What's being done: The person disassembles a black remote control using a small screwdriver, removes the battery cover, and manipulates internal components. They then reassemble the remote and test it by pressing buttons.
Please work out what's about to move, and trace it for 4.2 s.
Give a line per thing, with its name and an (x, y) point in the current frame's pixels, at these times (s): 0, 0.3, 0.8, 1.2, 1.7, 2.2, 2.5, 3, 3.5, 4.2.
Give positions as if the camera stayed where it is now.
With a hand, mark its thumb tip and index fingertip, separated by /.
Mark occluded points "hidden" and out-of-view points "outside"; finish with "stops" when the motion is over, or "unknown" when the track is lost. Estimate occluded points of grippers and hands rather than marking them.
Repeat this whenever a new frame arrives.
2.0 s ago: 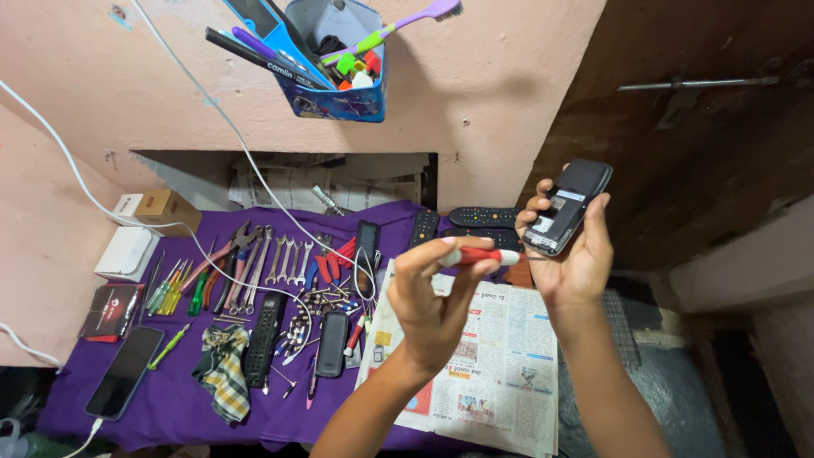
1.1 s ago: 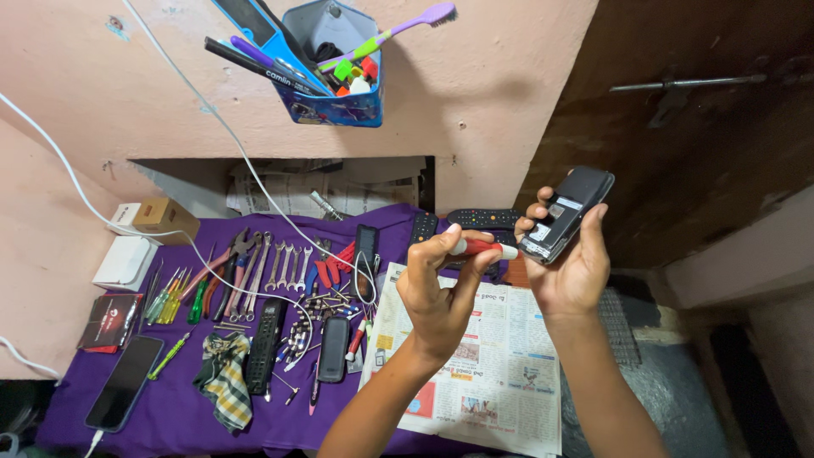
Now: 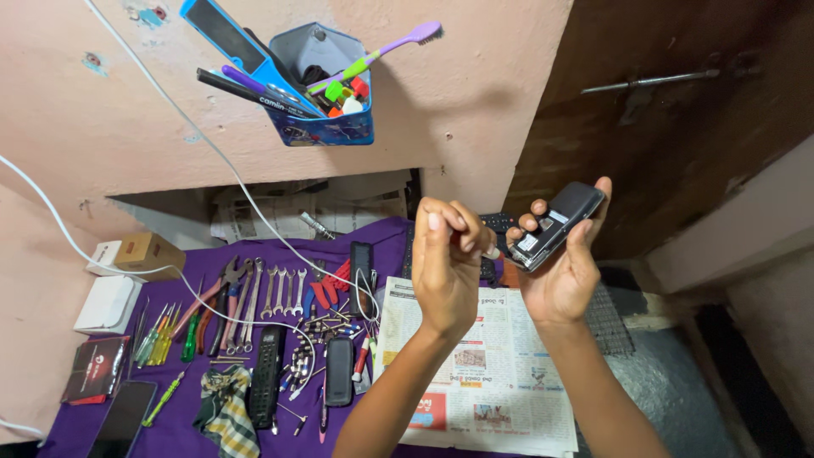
black mobile phone with open back: (557, 225) (549, 235) (544, 247) (567, 234) (556, 233) (540, 229) (546, 227) (545, 226) (542, 227) (549, 229)
red and white screwdriver: (486, 244) (477, 255) (475, 242) (494, 230) (480, 227) (484, 227) (491, 220) (474, 219) (469, 230) (472, 227)
left hand: (432, 213)/(457, 229) (420, 210)/(442, 237) (464, 210)/(476, 231) (456, 204)/(482, 191) (459, 203)/(464, 205) (469, 204)/(477, 207) (476, 198)/(488, 200) (451, 200)/(455, 202) (439, 213)/(465, 208) (465, 217)/(473, 208)
right hand: (590, 221)/(604, 180) (580, 231)/(596, 195) (582, 237)/(584, 206) (611, 228)/(620, 197) (596, 225)/(600, 196) (574, 222)/(571, 194) (586, 217)/(585, 189) (586, 221)/(587, 190) (582, 217)/(579, 187) (588, 222)/(587, 193)

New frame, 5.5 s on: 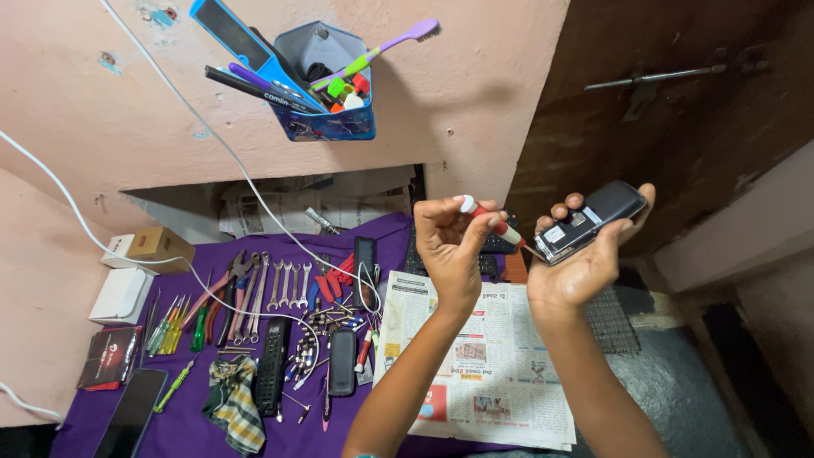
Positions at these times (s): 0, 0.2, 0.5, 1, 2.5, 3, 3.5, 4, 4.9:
black mobile phone with open back: (590, 221) (595, 223) (601, 218) (600, 213) (620, 207) (612, 207) (614, 202) (615, 202) (605, 206)
red and white screwdriver: (496, 225) (503, 225) (501, 222) (505, 215) (523, 216) (513, 222) (521, 246) (533, 256) (539, 241)
left hand: (489, 214)/(461, 206) (493, 214)/(467, 212) (484, 213)/(463, 210) (500, 208)/(471, 196) (522, 221)/(491, 205) (507, 220)/(472, 212) (528, 254)/(484, 241) (554, 267)/(510, 255) (558, 244)/(522, 233)
right hand: (635, 222)/(647, 188) (640, 222)/(652, 190) (646, 217)/(661, 185) (645, 212)/(660, 180) (665, 205)/(677, 172) (662, 198)/(666, 166) (669, 196)/(670, 163) (667, 199)/(670, 165) (653, 201)/(653, 170)

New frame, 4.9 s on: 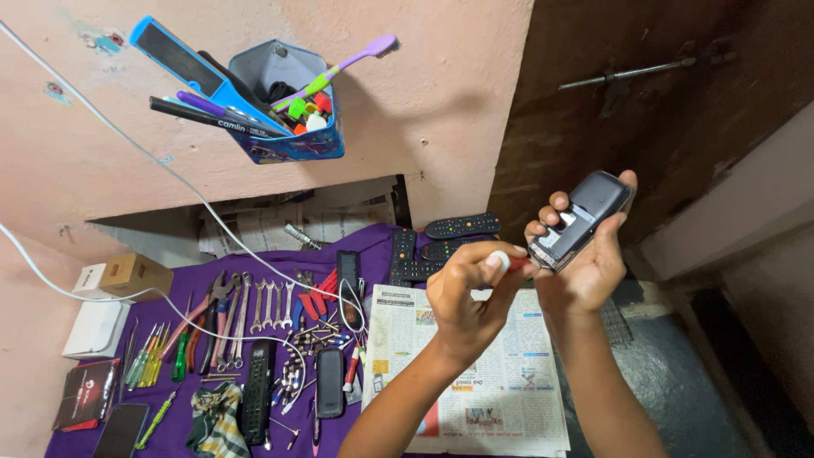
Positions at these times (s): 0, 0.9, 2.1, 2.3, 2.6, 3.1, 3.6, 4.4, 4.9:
black mobile phone with open back: (580, 219) (573, 225) (553, 233) (563, 228) (553, 232) (542, 235) (553, 233) (544, 229) (556, 219)
red and white screwdriver: (513, 265) (515, 257) (514, 247) (503, 246) (499, 241) (516, 254) (509, 248) (498, 250) (497, 250)
left hand: (533, 266)/(494, 259) (533, 272)/(487, 258) (518, 255)/(499, 248) (521, 256)/(483, 239) (513, 242)/(480, 245) (516, 261)/(500, 252) (527, 248)/(492, 241) (494, 252)/(473, 238) (519, 263)/(468, 236)
right hand: (626, 214)/(625, 181) (619, 215)/(612, 181) (592, 219)/(583, 192) (600, 217)/(601, 187) (592, 220)/(586, 188) (579, 220)/(566, 191) (590, 220)/(582, 189) (584, 215)/(576, 184) (596, 206)/(591, 172)

